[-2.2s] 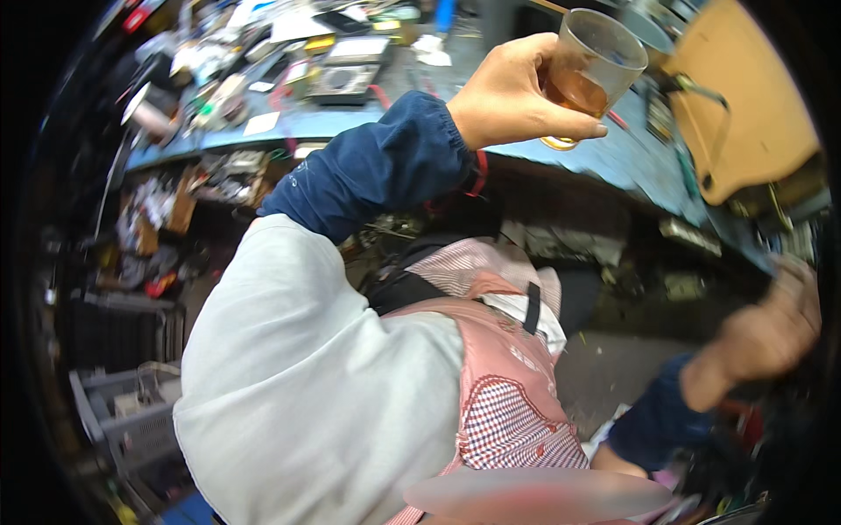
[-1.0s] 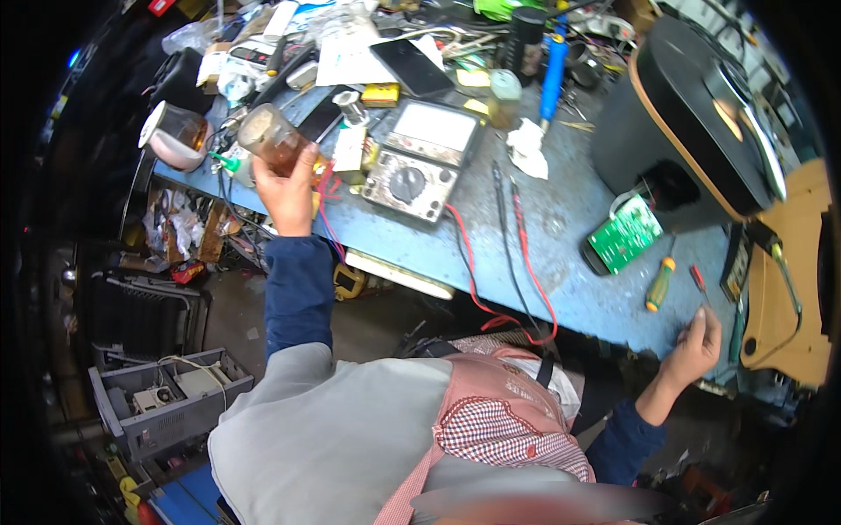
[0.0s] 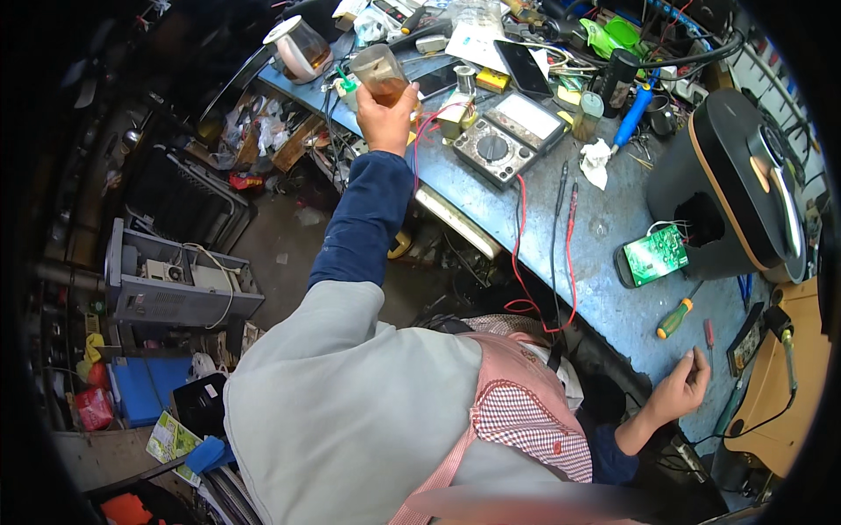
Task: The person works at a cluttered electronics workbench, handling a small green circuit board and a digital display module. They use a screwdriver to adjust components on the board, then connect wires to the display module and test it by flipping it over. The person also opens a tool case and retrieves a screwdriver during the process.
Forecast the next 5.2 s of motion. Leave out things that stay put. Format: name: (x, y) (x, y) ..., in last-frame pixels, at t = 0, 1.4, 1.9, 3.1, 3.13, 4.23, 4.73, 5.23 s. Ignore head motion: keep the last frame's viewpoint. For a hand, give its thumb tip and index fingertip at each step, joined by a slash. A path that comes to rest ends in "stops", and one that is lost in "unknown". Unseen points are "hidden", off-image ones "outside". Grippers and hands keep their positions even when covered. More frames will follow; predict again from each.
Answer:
clear glass cup of tea: (381, 76) (410, 88) stops
white padded mailing envelope: (474, 41) (493, 47) (466, 24) (644, 294) (643, 296) (645, 350) (649, 373) (616, 277)
left hand: (415, 84)/(385, 84) (479, 43)/(459, 26) (430, 11)/(425, 10) (628, 270)/(630, 261) (630, 273)/(632, 262) (648, 377)/(696, 309) (642, 370)/(694, 359) (598, 320)/(668, 331)
right hand: (692, 355)/(695, 348) (686, 354)/(690, 349) (683, 355)/(688, 349) (652, 355)/(684, 347) (654, 356)/(681, 347) (664, 507)/(688, 515) (627, 436)/(658, 415) (611, 360)/(620, 317)

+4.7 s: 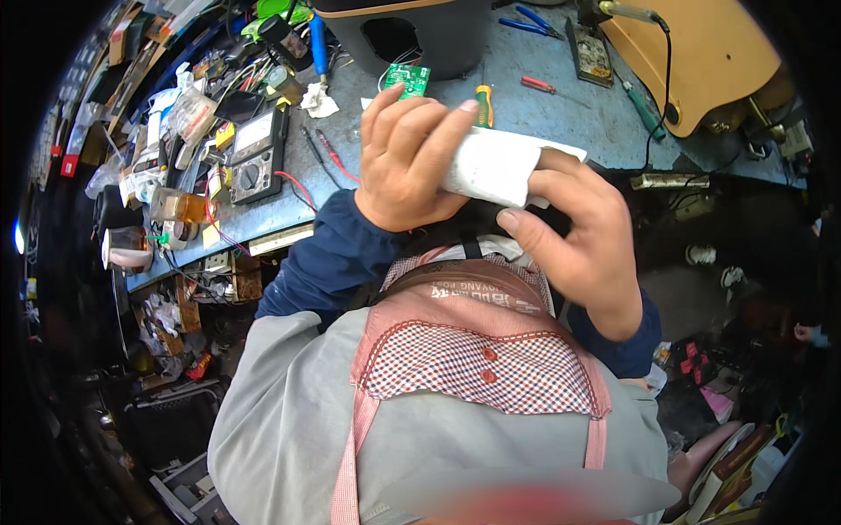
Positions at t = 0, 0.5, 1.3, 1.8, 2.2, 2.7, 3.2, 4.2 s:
white padded mailing envelope: (489, 163) (399, 142) (259, 75) (240, 112) stops
small clear plastic bag: hidden hidden (517, 103) (497, 120) (497, 126) (509, 135) (481, 152) (461, 149)
small black IC chip: hidden hidden (498, 97) (488, 110) (480, 121) (489, 129) (475, 133) (448, 140)
left hand: (474, 168)/(474, 105) (407, 182)/(457, 120) (284, 80)/(257, 50) (462, 126)/(475, 129) (470, 135)/(477, 135) (469, 139)/(481, 143) (457, 119)/(481, 138) (488, 164)/(483, 158)
right hand: (510, 224)/(508, 176) (445, 192)/(417, 160) (544, 127)/(536, 110) (531, 143)/(528, 126) (522, 148)/(521, 130) (535, 138)/(529, 134) (513, 160)/(504, 142) (495, 164)/(498, 160)

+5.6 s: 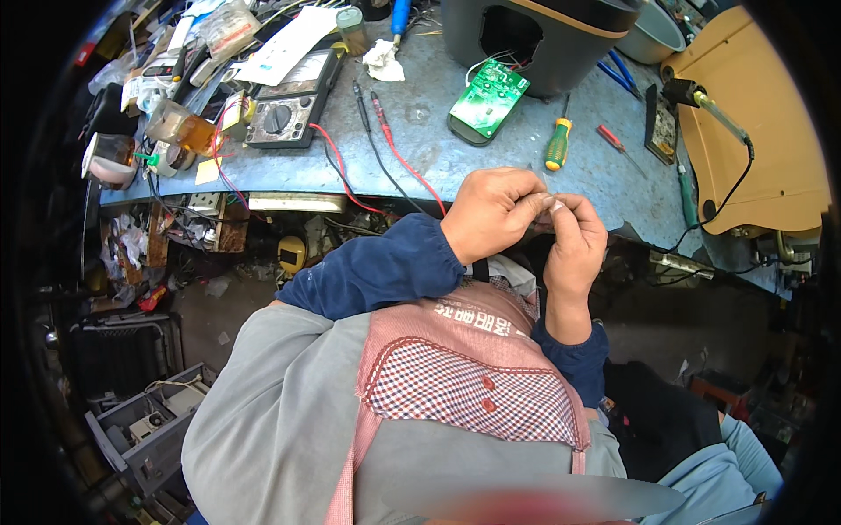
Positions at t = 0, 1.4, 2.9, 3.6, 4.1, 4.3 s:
small clear plastic bag: (545, 206) (559, 159) (562, 166) (357, 75) (365, 80) (365, 80)
small black IC chip: hidden (539, 153) (550, 165) (598, 181) stops
left hand: (544, 197)/(541, 197) (531, 156)/(519, 146) (553, 173)/(549, 173) (343, 87)/(319, 75) (412, 142)/(410, 133) (420, 143)/(418, 137)
right hand: (553, 204)/(546, 198) (575, 178)/(569, 161) (568, 181)/(561, 172) (607, 190)/(609, 183) (562, 224)/(575, 215) (540, 182)/(552, 175)

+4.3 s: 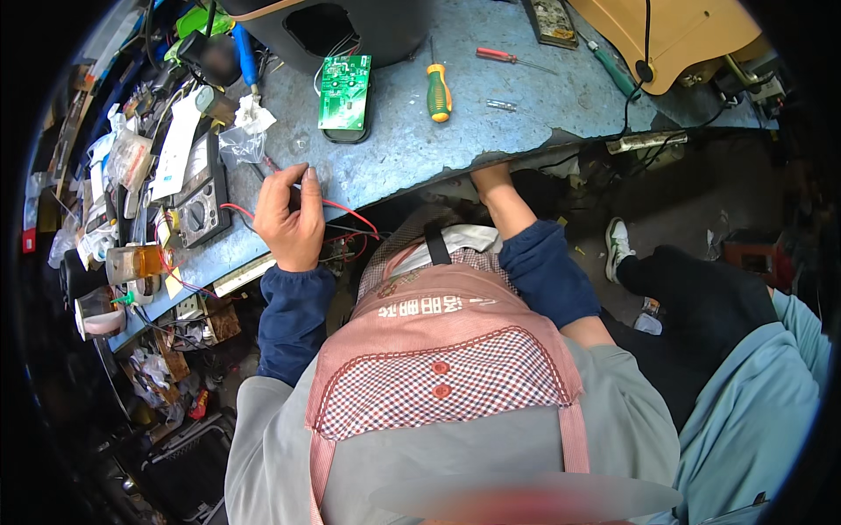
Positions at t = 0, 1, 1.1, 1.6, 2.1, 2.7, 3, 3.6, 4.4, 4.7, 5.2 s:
black plastic tool case: hidden (493, 188) (523, 203) (532, 232) (518, 230) (518, 249) (519, 248) (519, 247) (513, 247) (513, 248) (513, 255)
small yellow brush: hidden hidden hidden hidden hidden (508, 229) (508, 229) (508, 229) (508, 229) (506, 230) (482, 234)
flat white paper strip: hidden hidden hidden hidden hidden (539, 225) (539, 225) (539, 225) (518, 211) (536, 208) (558, 208)
left hand: (311, 171)/(305, 167) (314, 181)/(308, 180) (361, 206)/(355, 203) (509, 206)/(493, 207) (464, 194)/(469, 190) (457, 253)/(478, 235) (458, 251)/(478, 232) (458, 249)/(478, 232) stops
right hand: (466, 132)/(475, 119) (525, 189)/(525, 165) (563, 212)/(553, 183) (582, 220)/(567, 208) (592, 235)/(575, 222) (566, 258)/(566, 251) (553, 252)/(554, 244) (526, 262)/(519, 256) (528, 236)/(528, 218) (533, 234)/(535, 215) (495, 230)/(491, 207)

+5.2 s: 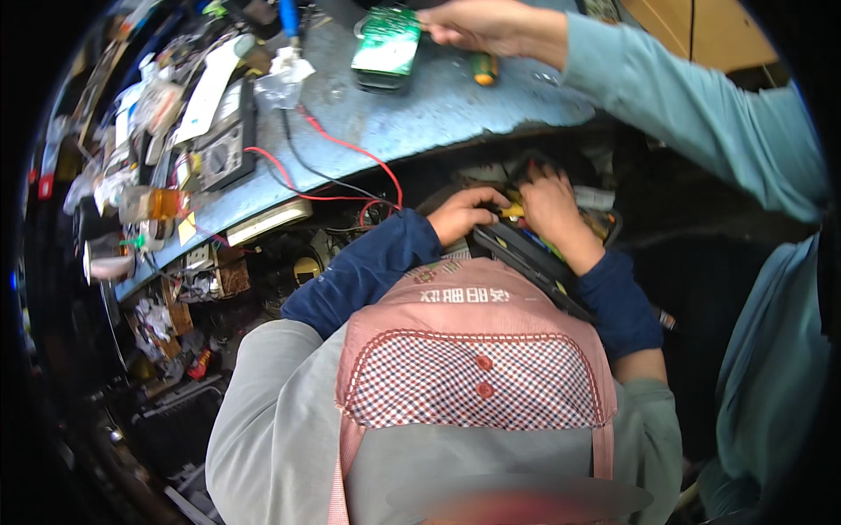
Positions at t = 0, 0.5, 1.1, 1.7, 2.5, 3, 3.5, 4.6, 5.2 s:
black plastic tool case: (541, 239) (542, 239) (551, 232) (542, 234) (552, 220) (545, 208) (553, 205) hidden hidden
blue tweezers: hidden hidden hidden hidden (616, 180) (608, 122) (592, 58) stops
green circuit board: (388, 42) (388, 42) (388, 42) (388, 42) (388, 42) (388, 42) (388, 42) (401, 50) (412, 55)
green and yellow screwdriver: (484, 70) (484, 70) (484, 70) (484, 70) (484, 70) (484, 70) (484, 70) (477, 53) (488, 25)
flat white paper strip: (591, 198) hidden hidden (543, 193) hidden hidden hidden hidden hidden
left hand: (492, 223)/(508, 210) (503, 218)/(520, 190) (524, 214)/(544, 196) (523, 194)/(534, 194) (487, 160)/(497, 169) (518, 200)/(521, 193) (514, 182)/(505, 165) (398, 55)/(395, 40) (408, 58)/(405, 36)
right hand: (525, 213)/(523, 188) (519, 201)/(519, 194) (509, 226)/(504, 216) (555, 215)/(563, 208) (614, 192)/(611, 170) (617, 142)/(625, 124) (596, 226)/(585, 208) (470, 91)/(472, 52) (489, 37)/outside

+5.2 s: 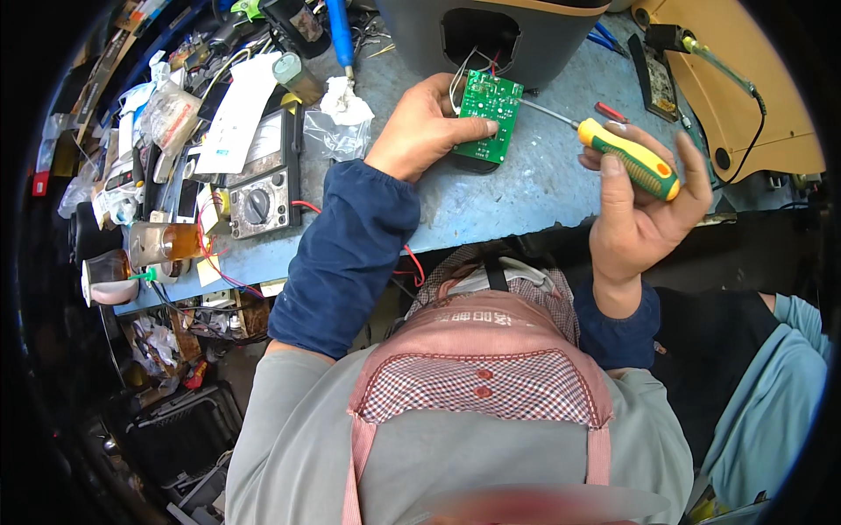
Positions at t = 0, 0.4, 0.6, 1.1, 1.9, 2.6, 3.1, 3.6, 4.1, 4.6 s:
green circuit board: (488, 115) (488, 116) (488, 114) (472, 108) (473, 107) (470, 105) (475, 103) (476, 107) stops
green and yellow screwdriver: (615, 152) (575, 140) (573, 136) (559, 118) (561, 127) (561, 126) (563, 135) (575, 139) (561, 135) (560, 140)
left hand: (492, 126)/(484, 92) (492, 127)/(483, 89) (492, 126)/(485, 91) (469, 118)/(457, 84) (470, 121)/(455, 82) (471, 107)/(472, 87) (467, 108)/(466, 91) stops
right hand: (606, 158)/(676, 133) (567, 147)/(608, 116) (560, 143)/(592, 114) (571, 132)/(567, 99) (566, 138)/(578, 109) (556, 148)/(574, 117) (557, 138)/(579, 120) (567, 141)/(586, 127) (555, 139)/(568, 117) (550, 142)/(576, 106)

